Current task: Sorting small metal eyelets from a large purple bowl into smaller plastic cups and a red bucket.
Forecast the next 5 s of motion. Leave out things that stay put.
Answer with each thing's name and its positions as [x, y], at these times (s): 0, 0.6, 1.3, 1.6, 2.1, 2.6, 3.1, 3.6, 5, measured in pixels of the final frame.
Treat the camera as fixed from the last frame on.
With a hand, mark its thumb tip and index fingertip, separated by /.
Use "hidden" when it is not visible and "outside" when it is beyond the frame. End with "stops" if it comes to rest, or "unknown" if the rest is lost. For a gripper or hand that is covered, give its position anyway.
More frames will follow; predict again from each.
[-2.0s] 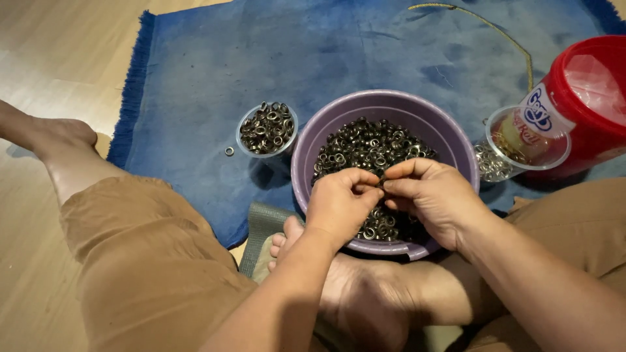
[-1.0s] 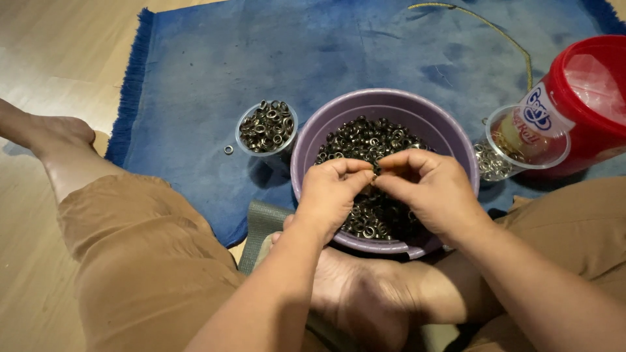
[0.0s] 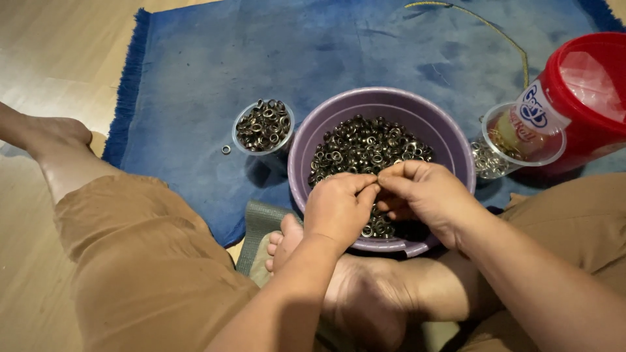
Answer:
small metal eyelet: hidden hidden hidden hidden hidden hidden hidden [380, 179] [372, 168]
left hand: [373, 185]/[378, 180] [369, 185]/[375, 178] [368, 202]/[375, 202] [369, 181]/[368, 168] [355, 181]/[360, 159] [368, 175]/[361, 158] [379, 199]/[367, 178] [380, 187]/[373, 177] [369, 175]/[368, 168]
right hand: [376, 180]/[378, 181] [374, 184]/[377, 177] [380, 207]/[373, 192] [381, 179]/[380, 173] [385, 184]/[383, 170] [386, 171]/[382, 164] [400, 192]/[398, 161] [392, 181]/[384, 165] [374, 171]/[370, 159]

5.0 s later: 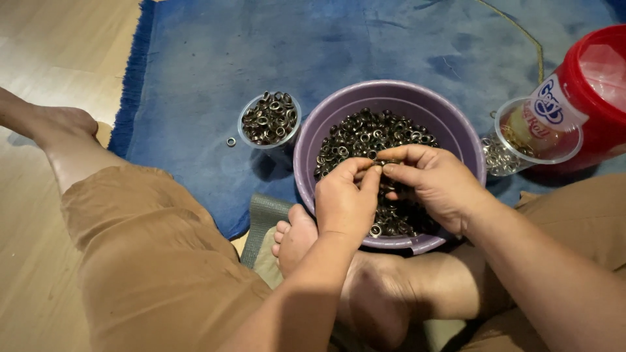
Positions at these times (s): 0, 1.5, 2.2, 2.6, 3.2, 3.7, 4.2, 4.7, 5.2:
left hand: [376, 171]/[375, 163] [386, 177]/[385, 168] [373, 179]/[372, 161] [367, 176]/[360, 147] [381, 172]/[383, 167] [385, 180]/[383, 163] [382, 179]/[382, 162] [379, 190]/[382, 188] [384, 177]/[385, 166]
right hand: [381, 167]/[377, 154] [386, 169]/[387, 156] [388, 168]/[385, 161] [389, 174]/[383, 158] [387, 163]/[387, 166] [385, 170]/[389, 165] [386, 170]/[384, 160] [385, 228]/[377, 188] [388, 172]/[383, 168]

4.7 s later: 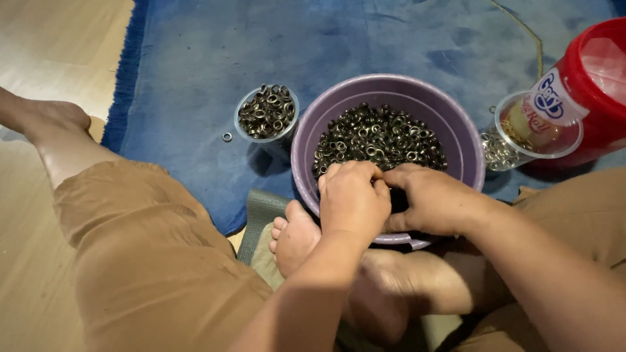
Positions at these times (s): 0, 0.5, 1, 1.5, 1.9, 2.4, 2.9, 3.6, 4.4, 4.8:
left hand: [378, 185]/[381, 183] [383, 172]/[384, 161] [378, 164]/[377, 156] [374, 164]/[372, 153] [380, 170]/[379, 159] [380, 177]/[381, 167] [385, 191]/[393, 182] [377, 177]/[378, 166] [371, 168]/[380, 166] [370, 167]/[373, 160]
right hand: [384, 224]/[376, 184] [387, 167]/[382, 163] [390, 165]/[385, 160] [389, 156]/[392, 148] [388, 158]/[384, 154] [425, 129]/[416, 121] [508, 103]/[510, 93] [387, 168]/[383, 167] [383, 169]/[376, 155] [390, 173]/[383, 162]

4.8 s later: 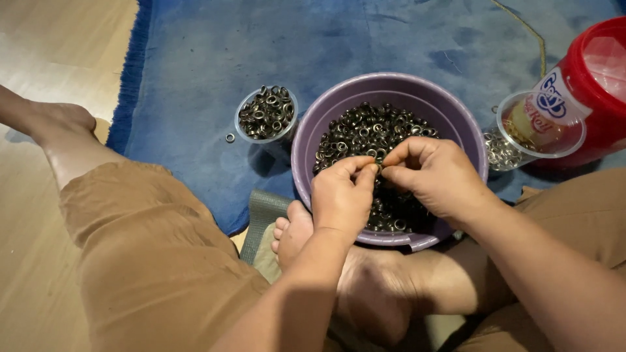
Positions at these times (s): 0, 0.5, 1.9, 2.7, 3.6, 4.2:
left hand: [371, 167]/[374, 161] [374, 169]/[380, 162] [383, 176]/[383, 168] [391, 197]/[399, 208] [375, 164]/[383, 165] [382, 206]/[392, 202]
right hand: [391, 173]/[384, 162] [388, 170]/[384, 166] [407, 168]/[392, 162] [461, 129]/[456, 125] [386, 172]/[382, 167] [517, 124]/[519, 119]

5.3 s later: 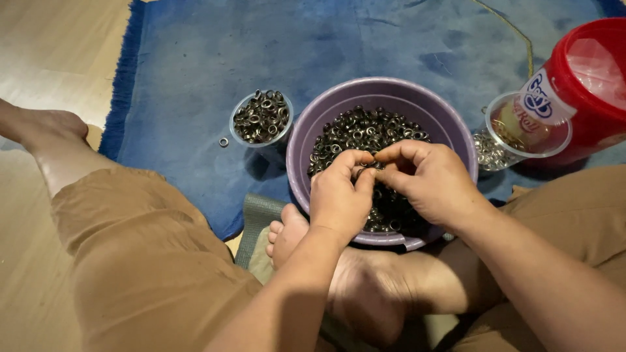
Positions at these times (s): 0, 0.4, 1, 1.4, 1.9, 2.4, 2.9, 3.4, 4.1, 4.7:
left hand: [370, 174]/[373, 163] [370, 172]/[374, 153] [388, 209]/[385, 201] [377, 203]/[376, 210] [373, 176]/[382, 179] [372, 171]/[380, 166] [381, 174]/[380, 173] [375, 177]/[376, 170] [384, 214]/[384, 208] [371, 180]/[375, 171]
right hand: [381, 177]/[374, 161] [381, 180]/[378, 178] [511, 136]/[522, 133] [503, 125]/[516, 131] [479, 98]/[484, 104] [381, 176]/[377, 165] [388, 179]/[372, 164] [376, 227]/[375, 229] [390, 193]/[385, 170] [386, 167]/[386, 168]

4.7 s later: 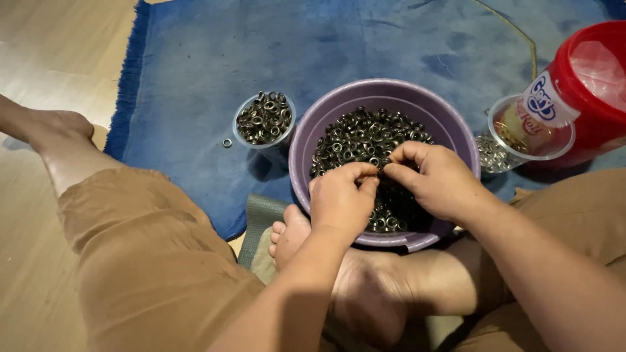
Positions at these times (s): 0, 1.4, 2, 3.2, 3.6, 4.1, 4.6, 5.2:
left hand: [372, 180]/[376, 172] [369, 183]/[372, 152] [363, 210]/[373, 213] [371, 178]/[378, 168] [377, 165]/[376, 172] [394, 215]/[384, 224] [376, 205]/[365, 197] [360, 197]/[364, 188]
right hand: [387, 168]/[387, 169] [380, 178]/[374, 172] [525, 133]/[519, 132] [381, 178]/[373, 165] [374, 179]/[367, 165] [410, 226]/[394, 231] [395, 208]/[376, 185] [395, 185]/[387, 164]

